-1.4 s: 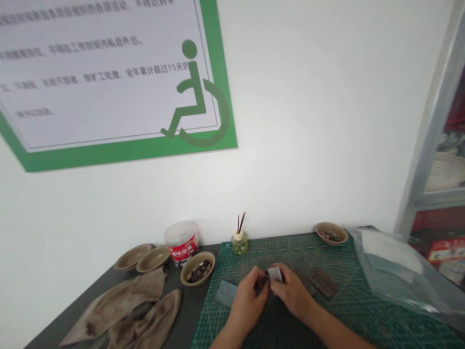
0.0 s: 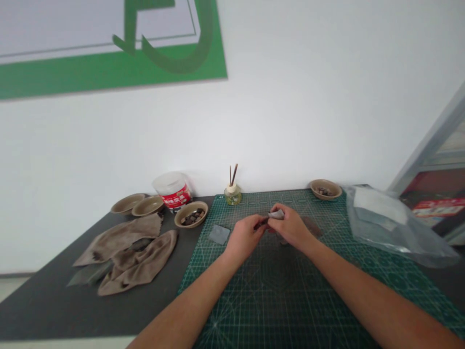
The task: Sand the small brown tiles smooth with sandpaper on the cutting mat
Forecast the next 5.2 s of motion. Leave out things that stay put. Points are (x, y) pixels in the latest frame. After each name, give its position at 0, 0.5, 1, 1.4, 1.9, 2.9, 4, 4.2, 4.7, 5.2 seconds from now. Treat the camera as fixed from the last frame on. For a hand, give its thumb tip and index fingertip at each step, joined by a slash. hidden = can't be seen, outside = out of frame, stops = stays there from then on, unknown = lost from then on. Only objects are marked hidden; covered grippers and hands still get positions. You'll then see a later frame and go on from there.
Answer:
gray sandpaper sheet with a pale back: (276, 215) (277, 222) (277, 222) (274, 222) (274, 220) (272, 220) (269, 220) (270, 223) (267, 224) (270, 220)
left hand: (266, 227)/(269, 227) (263, 229)/(262, 232) (262, 231)/(262, 235) (260, 229)/(262, 230) (260, 230)/(264, 227) (257, 231)/(261, 228) (255, 229)/(258, 227) (256, 231)/(259, 230) (255, 230)/(259, 230) (257, 227)/(260, 225)
right hand: (272, 223)/(272, 221) (267, 223)/(270, 225) (268, 225)/(267, 226) (267, 225)/(266, 225) (267, 221)/(267, 224) (265, 223)/(262, 223) (263, 221)/(262, 223) (264, 223)/(262, 225) (262, 228)/(255, 224) (264, 223)/(259, 222)

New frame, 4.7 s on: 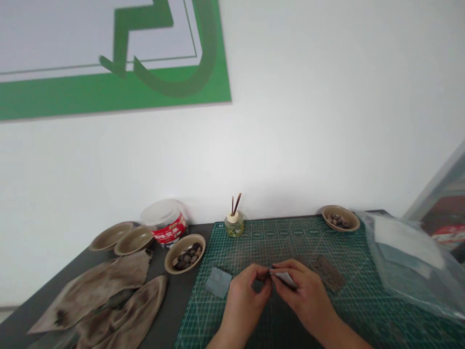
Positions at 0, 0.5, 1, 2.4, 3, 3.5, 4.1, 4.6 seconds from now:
gray sandpaper sheet with a pale back: (283, 277) (286, 273) (292, 272) (296, 269) (282, 287) (284, 282) (281, 284) (287, 278)
left hand: (267, 282)/(271, 282) (269, 279)/(272, 276) (273, 283)/(275, 278) (275, 279)/(273, 267) (274, 283)/(271, 285) (276, 283)/(272, 283) (277, 287)/(269, 291) (266, 273)/(261, 268)
right hand: (276, 282)/(267, 276) (279, 277)/(272, 274) (283, 278)/(279, 277) (288, 269)/(285, 274) (281, 290)/(270, 275) (283, 287)/(272, 271) (284, 293)/(271, 271) (285, 280)/(286, 279)

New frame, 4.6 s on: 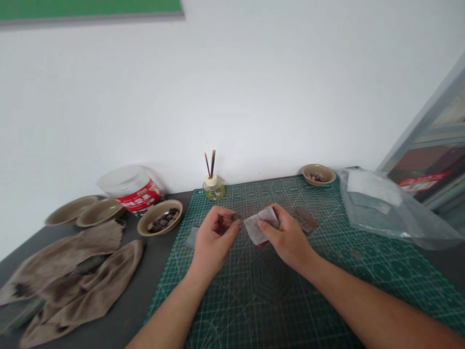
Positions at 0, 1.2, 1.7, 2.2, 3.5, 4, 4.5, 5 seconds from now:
gray sandpaper sheet with a pale back: (261, 224) (240, 275) (242, 269) (240, 269) (243, 267) (241, 271) (244, 268) (244, 267)
small brown tile: (237, 217) (252, 257) (248, 260) (243, 268) (251, 260) (242, 262) (251, 259) (247, 254)
left hand: (239, 222)/(235, 218) (237, 277)/(241, 259) (240, 271)/(244, 254) (240, 276)/(244, 254) stops
right hand: (258, 225)/(260, 225) (258, 267)/(249, 261) (249, 272)/(249, 270) (247, 275)/(250, 274) (251, 271)/(253, 275) (248, 268)/(252, 268) (250, 269)/(254, 268) (249, 261)/(253, 262)

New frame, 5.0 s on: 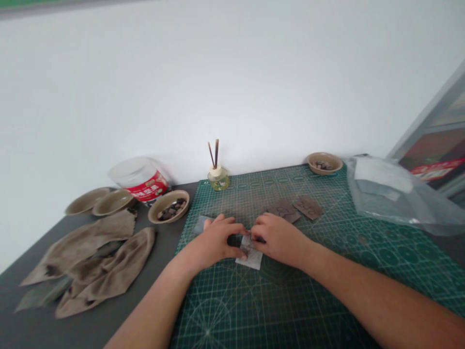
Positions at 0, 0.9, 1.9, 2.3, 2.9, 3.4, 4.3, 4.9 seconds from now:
gray sandpaper sheet with a pale back: (249, 252) (249, 252) (249, 253) (252, 250) (251, 247) (255, 231) (263, 221) (260, 224)
small brown tile: (252, 239) (253, 240) (251, 247) (247, 232) (236, 217) (235, 218) (239, 220) (243, 224)
left hand: (247, 260)/(248, 240) (246, 260)/(249, 237) (247, 260)/(250, 238) (246, 245)/(247, 232) (238, 222)/(239, 216) (241, 223)/(235, 217) (241, 225)/(241, 220) (248, 234)/(245, 226)
right hand: (254, 246)/(258, 247) (258, 250)/(261, 250) (257, 250)/(260, 249) (251, 239)/(253, 236) (254, 262)/(246, 231) (250, 244)/(254, 231) (257, 232)/(258, 232) (253, 234)/(251, 227)

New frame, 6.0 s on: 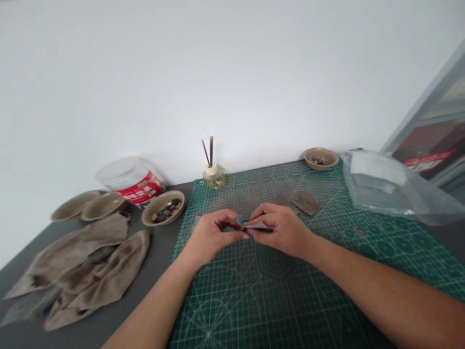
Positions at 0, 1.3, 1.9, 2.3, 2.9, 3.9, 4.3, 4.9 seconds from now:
gray sandpaper sheet with a pale back: (255, 225) (253, 227) (251, 212) (247, 216) (245, 216) (251, 216) (253, 216) (248, 222)
small brown tile: (240, 227) (238, 229) (241, 216) (238, 216) (238, 218) (239, 215) (236, 212) (238, 217)
left hand: (248, 236)/(245, 227) (248, 239)/(241, 217) (242, 223)/(240, 218) (242, 221)/(237, 221) (239, 219)/(234, 223) (241, 221)/(233, 225) (239, 219)/(230, 219) (242, 221)/(238, 225)
right hand: (251, 236)/(243, 230) (251, 237)/(245, 233) (257, 218)/(250, 213) (252, 226)/(238, 213) (259, 226)/(238, 209) (255, 226)/(239, 207) (257, 224)/(243, 207) (257, 228)/(237, 207)

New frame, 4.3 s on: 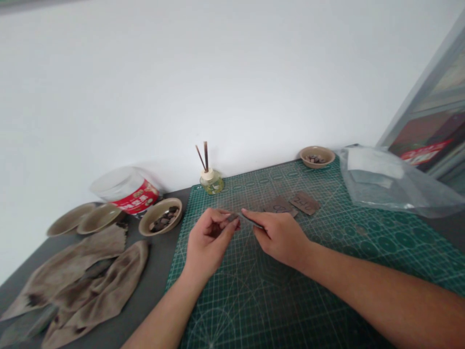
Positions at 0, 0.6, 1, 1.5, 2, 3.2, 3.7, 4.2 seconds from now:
gray sandpaper sheet with a pale back: (251, 220) (246, 226) (248, 223) (252, 218) (250, 220) (243, 239) (242, 253) (248, 263)
small brown tile: (234, 217) (236, 221) (237, 219) (234, 215) (237, 216) (228, 215) (228, 217) (244, 227)
left hand: (236, 223)/(228, 225) (240, 226)/(236, 230) (240, 226)/(237, 231) (237, 222)/(232, 223) (239, 225)/(233, 229) (230, 220)/(225, 217) (231, 220)/(227, 215) (246, 235)/(236, 230)
right hand: (256, 227)/(241, 211) (256, 232)/(234, 212) (257, 233)/(235, 214) (258, 224)/(241, 206) (257, 231)/(237, 209) (248, 241)/(250, 236) (245, 260)/(242, 246) (248, 240)/(239, 222)

